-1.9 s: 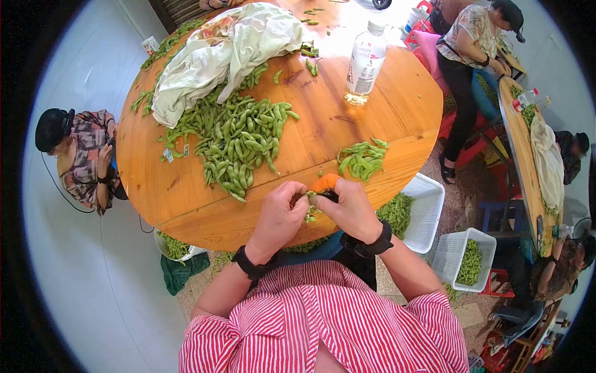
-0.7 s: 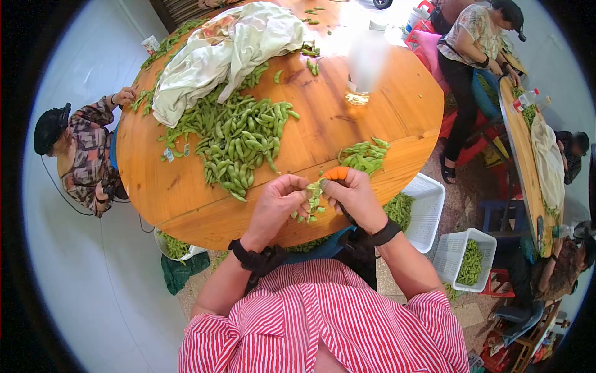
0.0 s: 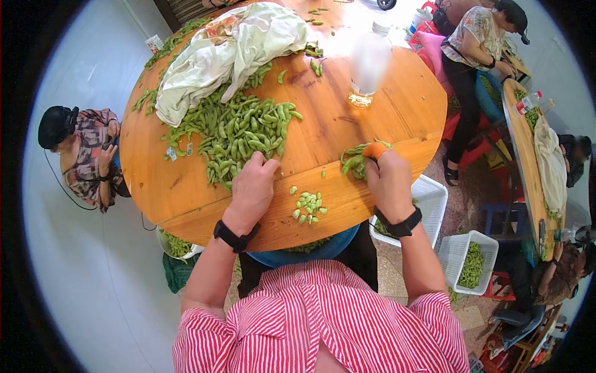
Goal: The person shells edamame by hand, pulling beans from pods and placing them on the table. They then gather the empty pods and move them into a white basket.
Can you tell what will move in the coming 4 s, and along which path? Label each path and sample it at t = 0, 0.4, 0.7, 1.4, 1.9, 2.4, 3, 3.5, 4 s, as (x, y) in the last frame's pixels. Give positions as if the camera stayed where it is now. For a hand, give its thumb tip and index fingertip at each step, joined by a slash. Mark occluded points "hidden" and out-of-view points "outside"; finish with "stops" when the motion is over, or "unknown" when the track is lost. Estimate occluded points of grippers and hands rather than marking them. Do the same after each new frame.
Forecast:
green edamame pod: hidden (288, 150) (289, 148) (296, 171) (301, 188) (310, 194) (312, 197) (311, 191) (308, 190)
left hand: (270, 174)/(274, 168) (274, 177)/(269, 171) (291, 160)/(283, 150) (295, 186)/(291, 182) (295, 193)/(297, 191) (306, 201)/(305, 198) (304, 201)/(304, 201) (309, 201)/(305, 189) (300, 182)/(307, 193)
right hand: (372, 162)/(371, 154) (379, 159)/(377, 154) (366, 166)/(365, 159) (332, 195)/(333, 190) (319, 193)/(316, 187) (317, 199)/(314, 199) (320, 198)/(318, 194) (320, 195)/(317, 197) (317, 191)/(320, 193)

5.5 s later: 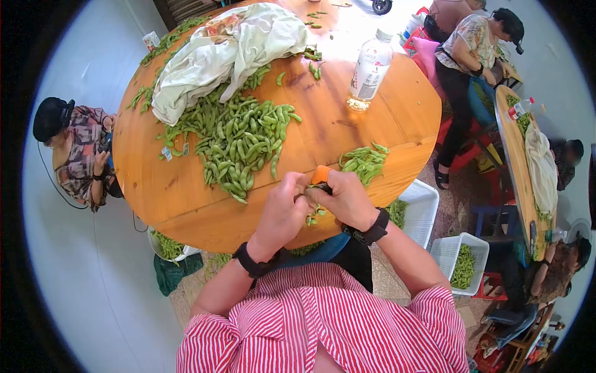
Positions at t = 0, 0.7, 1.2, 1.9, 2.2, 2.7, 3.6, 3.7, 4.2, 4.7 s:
green edamame pod: (308, 189) (333, 167) (344, 164) (360, 159) stops
long green edamame pod: (275, 163) (275, 163) (273, 161) (309, 187) (314, 189) (316, 193) (315, 193) stops
left hand: (300, 198)/(307, 182) (299, 193)/(300, 187) (271, 167)/(265, 163) (302, 186)/(305, 186) (308, 191)/(309, 192) (307, 196)/(306, 193) (308, 195)/(308, 197) (306, 190)/(311, 196) (304, 191)/(305, 193) (306, 195)/(301, 194)
right hand: (312, 191)/(314, 186) (329, 169)/(338, 166) (360, 155)/(368, 150) (319, 192)/(318, 190) (319, 193)/(316, 194) (323, 192)/(324, 189) (321, 194)/(317, 198) (319, 193)/(315, 197) (316, 194)/(325, 190) (319, 192)/(327, 191)

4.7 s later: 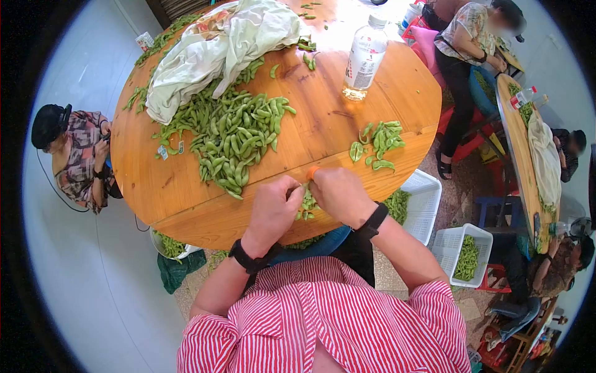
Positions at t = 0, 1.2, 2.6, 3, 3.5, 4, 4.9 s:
green edamame pod: hidden hidden hidden (249, 189) (249, 189) (265, 171) (306, 182)
left hand: (301, 189)/(296, 188) (294, 189)/(297, 182) (269, 184)/(268, 173) (241, 178)/(235, 172) (239, 185)/(233, 180) (258, 177)/(259, 171) (302, 193)/(297, 187)
right hand: (315, 186)/(324, 184) (309, 188)/(325, 185) (317, 178)/(317, 172) (315, 184)/(313, 177) (313, 190)/(317, 184) (307, 189)/(313, 186) (317, 186)/(317, 190)

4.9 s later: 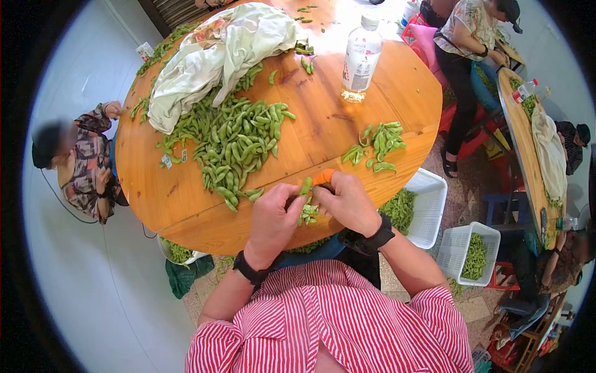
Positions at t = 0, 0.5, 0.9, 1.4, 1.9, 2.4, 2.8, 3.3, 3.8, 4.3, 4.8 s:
green edamame pod: (305, 187) (310, 191) (308, 192) (304, 194) (306, 192) (306, 194) (304, 195) (292, 197) (293, 196) (300, 193) (346, 170)
left hand: (302, 199)/(297, 192) (304, 202)/(300, 198) (304, 199)/(303, 200) (294, 190)/(304, 199) (297, 189)/(303, 188) (299, 200)/(308, 177) (301, 202)/(312, 184) (294, 200)/(296, 190) (307, 209)/(290, 201) (305, 203)/(307, 200) (291, 189)/(296, 187)
right hand: (318, 190)/(318, 194) (318, 191)/(318, 189) (316, 192)/(315, 198) (314, 195)/(313, 196) (310, 196)/(319, 191) (306, 198)/(318, 193) (308, 194)/(315, 199) (307, 193)/(316, 197) (301, 194)/(304, 198) (309, 188)/(309, 197) (350, 176)/(352, 164)

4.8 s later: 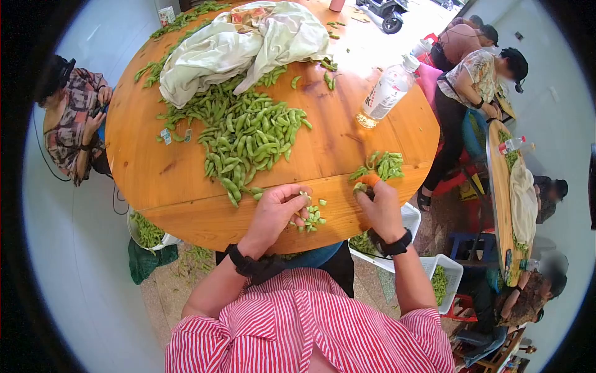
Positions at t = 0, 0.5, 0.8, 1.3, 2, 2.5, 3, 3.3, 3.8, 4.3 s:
bunch of empty edamame pods: (384, 167) (384, 167) (384, 167) (384, 167) (378, 171) (384, 174) (414, 221) hidden hidden hidden
left hand: (305, 195)/(308, 194) (315, 202)/(313, 199) (313, 201)/(314, 197) (313, 202)/(314, 201) (361, 216)/(346, 181) (385, 193)/(377, 163) (413, 226)/(416, 214) (345, 273)/(346, 263) (292, 276)/(288, 263) (291, 279)/(286, 270)
right hand: (357, 193)/(360, 183) (321, 211)/(321, 200) (320, 208)/(326, 206) (335, 199)/(337, 193) (404, 156)/(409, 147) (388, 169)/(389, 156) (439, 219)/(443, 212) (401, 255)/(401, 252) (360, 264)/(358, 257) (334, 274)/(328, 267)

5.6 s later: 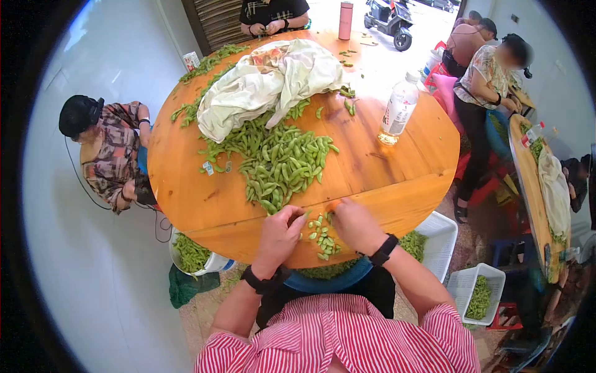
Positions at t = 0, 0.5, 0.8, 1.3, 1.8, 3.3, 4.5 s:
green edamame pod: (305, 214) (326, 223) (325, 225) (326, 227) (326, 223) (332, 223) (368, 193)
left hand: (302, 218)/(300, 215) (319, 222)/(320, 220) (322, 226)/(320, 221) (320, 225)/(319, 222) (323, 222)/(320, 217) (329, 225)/(324, 220) (316, 205)/(326, 211)
right hand: (335, 217)/(338, 214) (333, 223)/(330, 219) (333, 225)/(340, 225) (333, 225)/(331, 222) (334, 222)/(334, 220) (337, 221)/(332, 223) (371, 195)/(371, 182)

